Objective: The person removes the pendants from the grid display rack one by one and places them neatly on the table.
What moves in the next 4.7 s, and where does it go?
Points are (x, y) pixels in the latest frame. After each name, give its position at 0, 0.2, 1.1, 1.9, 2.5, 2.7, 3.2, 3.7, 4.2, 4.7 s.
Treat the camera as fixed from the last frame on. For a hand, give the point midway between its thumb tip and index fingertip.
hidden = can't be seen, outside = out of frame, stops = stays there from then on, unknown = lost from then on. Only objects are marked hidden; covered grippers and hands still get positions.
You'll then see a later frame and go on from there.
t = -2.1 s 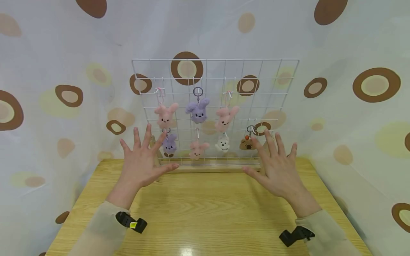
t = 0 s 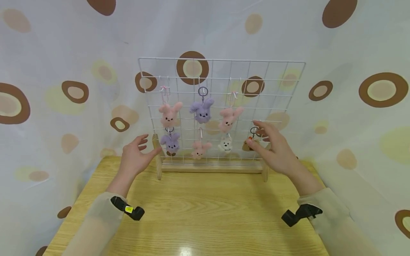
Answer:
pink plush bunny pendant: (228, 119) (228, 119) (228, 119) (228, 119) (228, 119) (228, 119) (229, 121) (232, 120) (234, 124) (243, 134)
right hand: (253, 131) (252, 129) (250, 119) (246, 111) (239, 107) (235, 106) (237, 99) (239, 98) (242, 101) (248, 113)

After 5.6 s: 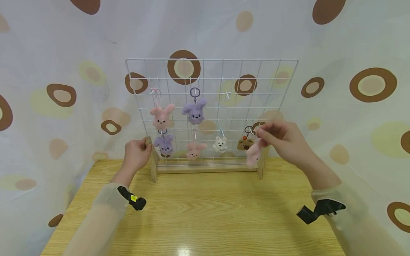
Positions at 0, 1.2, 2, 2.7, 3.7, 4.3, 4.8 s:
pink plush bunny pendant: (254, 154) (259, 179) (263, 195) (260, 205) (254, 199) (253, 198) (251, 197)
right hand: (261, 134) (267, 163) (271, 179) (265, 187) (256, 178) (251, 177) (249, 176)

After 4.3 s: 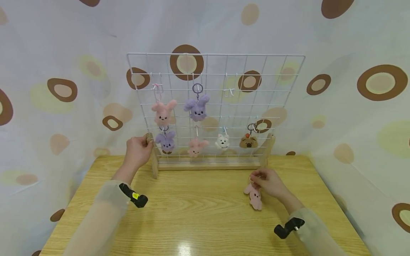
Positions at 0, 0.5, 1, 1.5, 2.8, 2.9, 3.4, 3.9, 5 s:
right hand: (253, 175) (251, 174) (251, 173) (251, 173) (246, 164) (246, 162) (244, 156) (242, 149) (229, 132)

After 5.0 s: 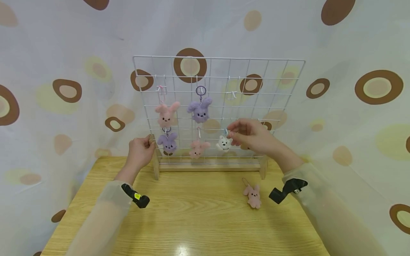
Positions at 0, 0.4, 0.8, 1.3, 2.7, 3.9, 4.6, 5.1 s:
purple plush bunny pendant: (201, 111) (201, 111) (201, 111) (201, 111) (200, 114) (204, 129) (215, 146) (219, 163)
right hand: (232, 133) (226, 126) (220, 120) (211, 111) (207, 96) (215, 112) (225, 130) (228, 147)

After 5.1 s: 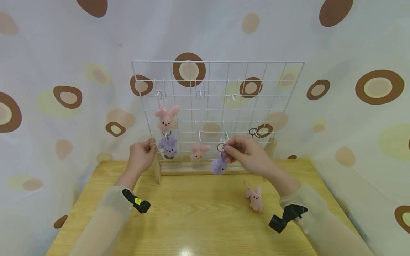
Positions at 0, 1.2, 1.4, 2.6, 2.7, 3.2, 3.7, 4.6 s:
purple plush bunny pendant: (219, 166) (234, 194) (235, 197) (237, 203) stops
right hand: (228, 150) (243, 180) (244, 184) (242, 186) (241, 185) (238, 182) (238, 179) (234, 169)

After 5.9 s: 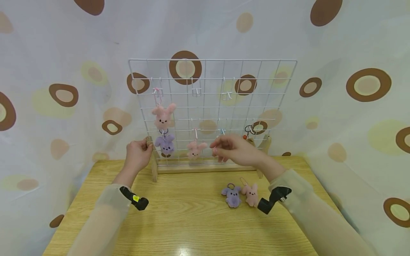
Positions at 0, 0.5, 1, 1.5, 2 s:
right hand: (217, 150) (208, 143) (202, 137) (199, 130) (194, 126)

